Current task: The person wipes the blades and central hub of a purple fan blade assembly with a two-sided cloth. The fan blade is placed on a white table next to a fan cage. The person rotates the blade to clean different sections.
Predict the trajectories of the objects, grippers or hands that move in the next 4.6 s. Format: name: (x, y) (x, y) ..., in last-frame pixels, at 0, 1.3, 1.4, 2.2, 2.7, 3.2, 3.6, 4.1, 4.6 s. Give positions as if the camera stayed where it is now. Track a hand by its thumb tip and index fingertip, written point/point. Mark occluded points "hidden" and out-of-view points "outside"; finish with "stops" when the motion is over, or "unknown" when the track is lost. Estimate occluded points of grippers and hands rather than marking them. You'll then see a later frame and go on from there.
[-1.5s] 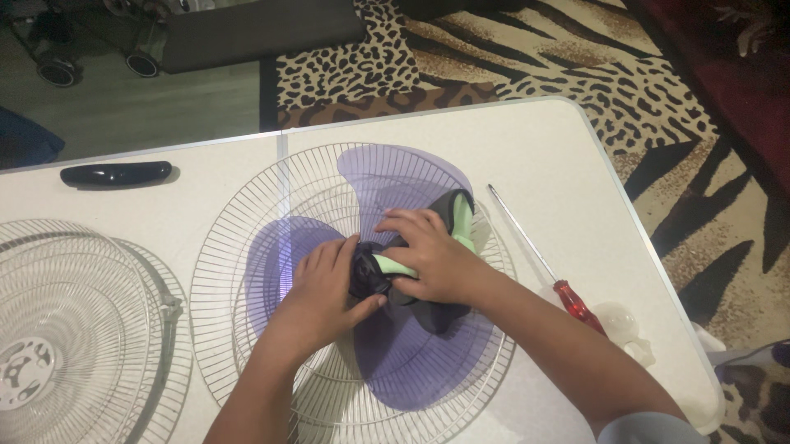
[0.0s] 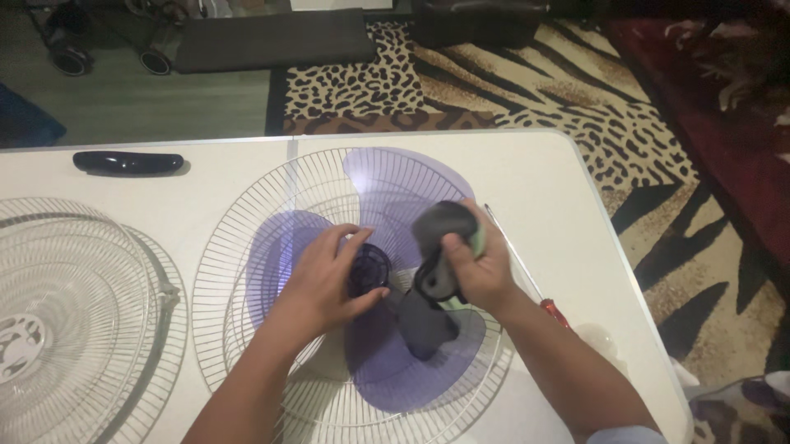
purple three-blade fan propeller: (365, 270) (336, 289) stops
gray and green cloth: (441, 274) (426, 291) (416, 298) (384, 306) (392, 316) (403, 316) (408, 303) (432, 280) (388, 319)
left hand: (381, 294)/(368, 229) (349, 260)/(342, 228) (371, 283)/(359, 237) (362, 278)/(344, 260) (376, 287)/(360, 269) (371, 273)/(355, 271) (380, 279)/(341, 258) (360, 291)/(359, 276) (377, 328)/(364, 323)
right hand: (448, 239)/(441, 224) (435, 250)/(424, 240) (421, 263)/(411, 244) (389, 341)/(386, 259) (394, 313)/(398, 273) (445, 273)/(415, 271) (457, 261)/(427, 239) (509, 241)/(483, 220) (395, 348)/(370, 310)

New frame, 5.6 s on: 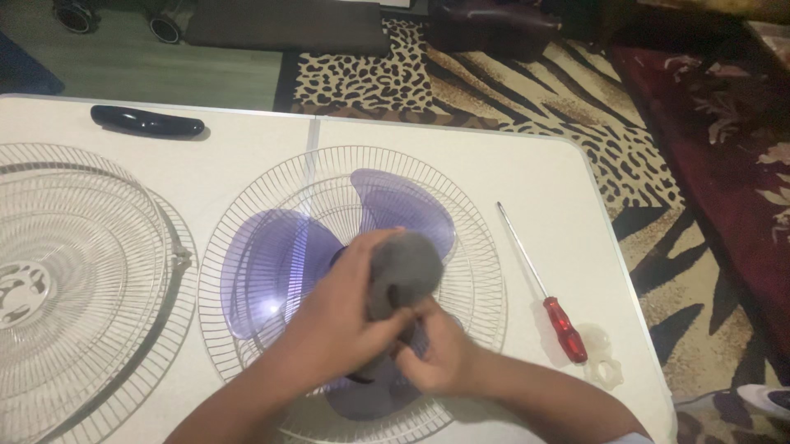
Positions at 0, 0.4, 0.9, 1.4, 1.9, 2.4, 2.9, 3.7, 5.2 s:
purple three-blade fan propeller: (353, 271) (353, 271) (369, 273) (374, 253) (378, 232) (372, 224) (365, 221) (372, 215) (366, 205)
gray and green cloth: (397, 290) (327, 258) (322, 293) (344, 288) (354, 273) (358, 271) (362, 275) (361, 261) (356, 246)
left hand: (414, 313)/(395, 233) (329, 241)/(293, 205) (389, 285)/(383, 253) (375, 272)/(375, 243) (381, 265)/(372, 221) (385, 255)/(368, 214) (383, 252)/(363, 212) (373, 234)/(373, 204) (389, 244)/(377, 198)
right hand: (403, 348)/(394, 290) (434, 228)/(430, 213) (421, 326)/(429, 308) (449, 276)/(436, 263) (456, 255)/(442, 241) (455, 225)/(465, 191) (459, 206)/(480, 175) (472, 216)/(502, 186) (461, 234)/(490, 202)

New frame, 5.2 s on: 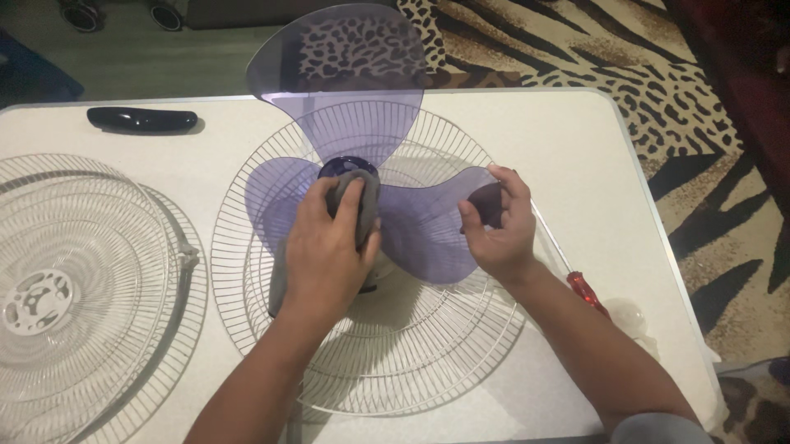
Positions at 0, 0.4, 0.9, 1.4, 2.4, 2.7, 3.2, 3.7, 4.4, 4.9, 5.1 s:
purple three-blade fan propeller: (349, 186) (345, 206) (351, 220) (362, 228) (367, 240) stops
gray and green cloth: (339, 234) (339, 256) (349, 275) (350, 288) (359, 294) (362, 287) (366, 298) (366, 296) (362, 294) (352, 258) (364, 262)
left hand: (377, 227)/(356, 179) (370, 242)/(354, 198) (377, 241)/(359, 211) (382, 255)/(373, 223) (391, 255)/(385, 226) (382, 251)/(373, 213) (389, 273)/(381, 242) (386, 260)/(381, 226) (384, 260)/(375, 230) (340, 206)/(325, 181) (360, 222)/(347, 196)
right hand: (462, 206)/(492, 168) (456, 212)/(484, 174) (463, 197)/(480, 161) (462, 188)/(473, 155) (411, 282)/(398, 219) (411, 279)/(397, 217) (414, 281)/(392, 217) (412, 281)/(393, 217) (413, 281)/(397, 220) (417, 283)/(399, 220) (423, 276)/(404, 216)

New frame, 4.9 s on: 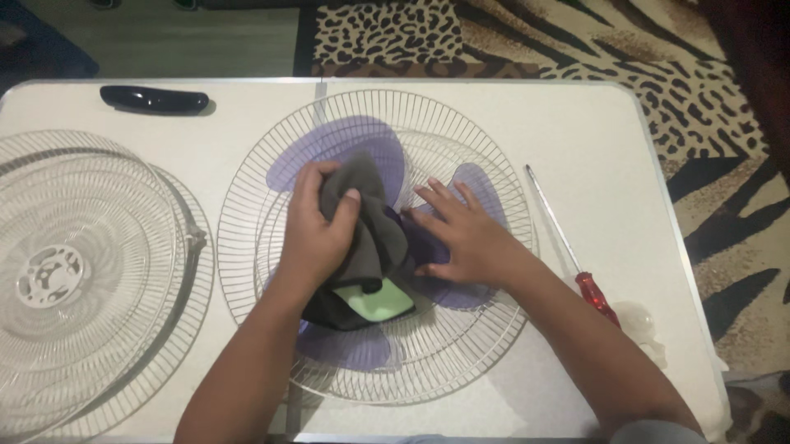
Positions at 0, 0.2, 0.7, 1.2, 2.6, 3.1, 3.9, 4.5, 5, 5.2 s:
gray and green cloth: (360, 247) (372, 251) (408, 264) (487, 267) (499, 252) (501, 256) stops
left hand: (351, 194)/(337, 168) (370, 211)/(358, 184) (405, 251)/(391, 223) (399, 229)/(382, 192) (391, 269)/(379, 201) stops
right hand: (424, 275)/(409, 211) (431, 268)/(415, 208) (463, 262)/(428, 205) (518, 209)/(528, 164) (407, 262)/(391, 245) (409, 264)/(395, 248) (408, 274)/(404, 261) stops

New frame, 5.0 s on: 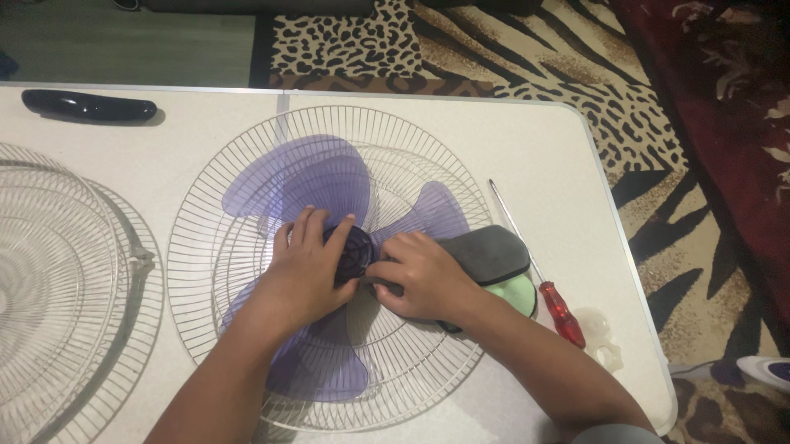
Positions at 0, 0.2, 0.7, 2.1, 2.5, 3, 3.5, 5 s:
purple three-blade fan propeller: (348, 253) (348, 253) (348, 252) (348, 253) (349, 254) (349, 250) (344, 242) (326, 222)
gray and green cloth: (473, 271) (473, 271) (473, 271) (473, 268) (473, 261) (472, 257) (472, 268) (517, 271)
left hand: (355, 287)/(350, 215) (355, 287)/(350, 216) (356, 286)/(351, 214) (357, 286)/(349, 217) (361, 285)/(349, 218) (358, 280)/(358, 223) (367, 268)/(349, 212) (355, 247)/(314, 184)
right hand: (379, 291)/(372, 277) (379, 291)/(373, 277) (380, 288)/(375, 276) (382, 273)/(372, 257) (403, 229)/(400, 209) (407, 232)/(397, 208) (387, 271)/(368, 253) (515, 212)/(550, 157)

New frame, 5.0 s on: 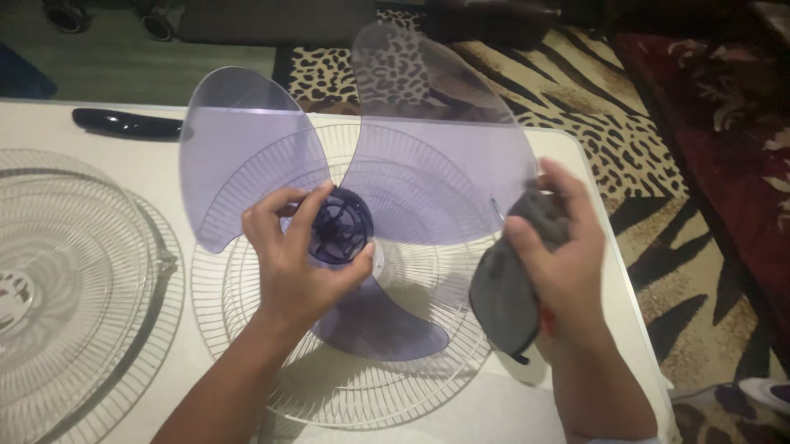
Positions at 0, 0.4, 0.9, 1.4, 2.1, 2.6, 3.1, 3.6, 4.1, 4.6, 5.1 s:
purple three-blade fan propeller: (338, 226) (350, 241) (327, 257) (317, 271) (308, 261) (318, 224) (315, 206) (324, 209) (325, 206) (374, 155) (331, 217)
gray and green cloth: (516, 274) (506, 278) (495, 282) (446, 276) (478, 275) (476, 304) (451, 307) (479, 297) (476, 315) (478, 309) (467, 322)
left hand: (365, 251)/(329, 191) (374, 265)/(346, 200) (363, 255)/(335, 189) (362, 252)/(330, 185) (347, 246)/(307, 178) (376, 270)/(301, 188) (360, 239)/(277, 170) (325, 237)/(272, 169) (320, 229)/(287, 165) (351, 248)/(334, 230) (372, 240)/(312, 177)
right hand: (513, 219)/(545, 169) (510, 201)/(508, 194) (498, 206)/(497, 194) (425, 215)/(433, 211) (455, 212)/(480, 162) (504, 243)/(522, 237) (402, 341)/(418, 313) (439, 207)/(444, 180) (415, 280)/(411, 261) (447, 233)/(449, 243) (422, 273)/(425, 280)

